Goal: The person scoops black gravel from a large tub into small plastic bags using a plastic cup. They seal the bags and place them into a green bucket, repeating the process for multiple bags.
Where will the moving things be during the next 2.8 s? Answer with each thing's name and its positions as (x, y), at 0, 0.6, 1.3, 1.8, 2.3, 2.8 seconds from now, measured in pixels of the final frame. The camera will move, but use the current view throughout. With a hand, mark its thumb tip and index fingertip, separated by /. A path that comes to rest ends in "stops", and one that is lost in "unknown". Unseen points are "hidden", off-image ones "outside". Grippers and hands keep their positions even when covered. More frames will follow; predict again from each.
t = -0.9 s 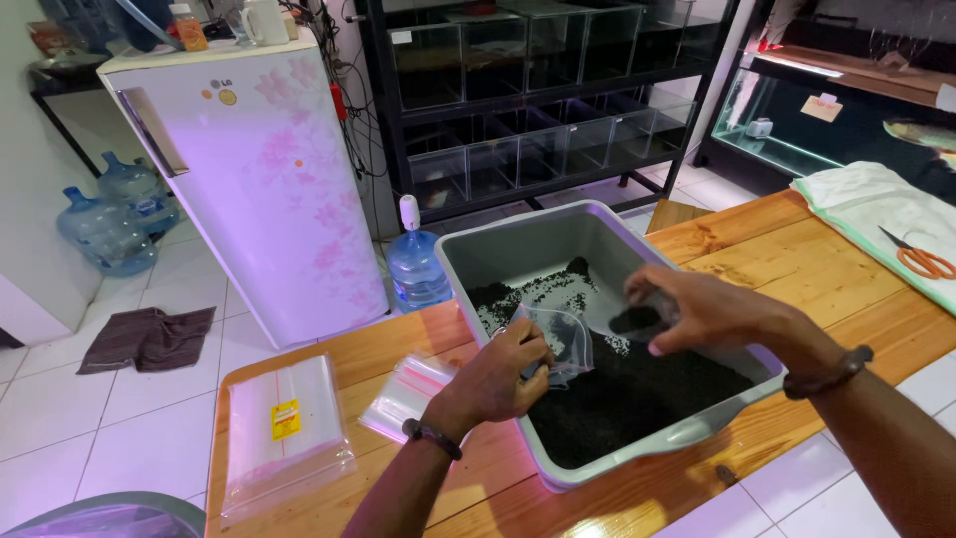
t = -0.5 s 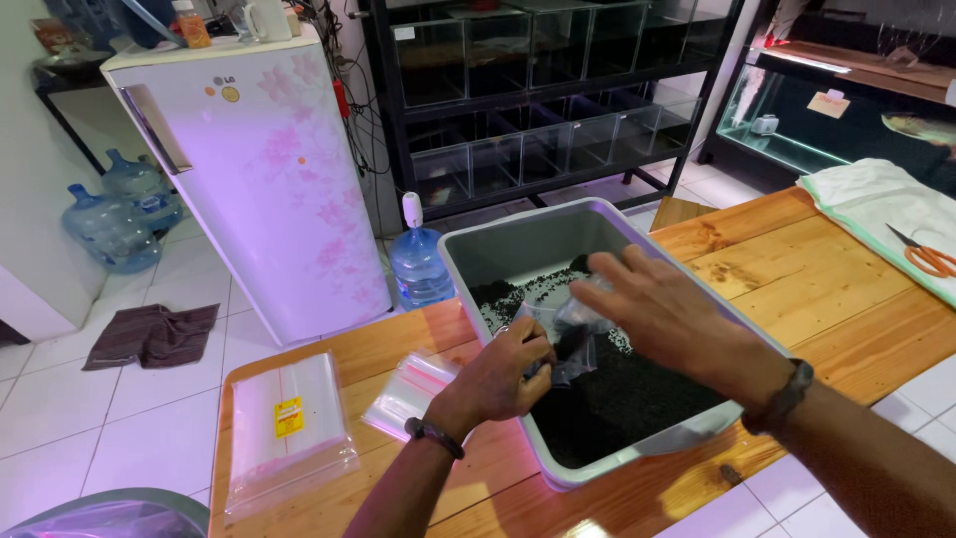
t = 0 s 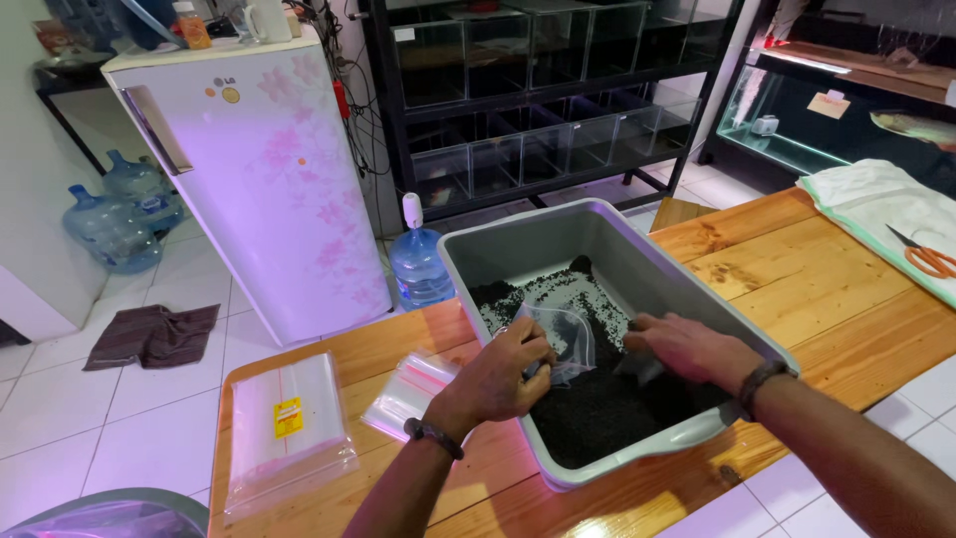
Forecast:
clear plastic cup: (639, 362) (630, 372) (578, 305) (629, 336) (628, 381) (641, 312)
right hand: (668, 356)/(636, 352) (655, 405)/(617, 365) (622, 312)/(572, 294) (664, 334)/(630, 314) (624, 392)/(606, 383) (663, 346)/(630, 284)

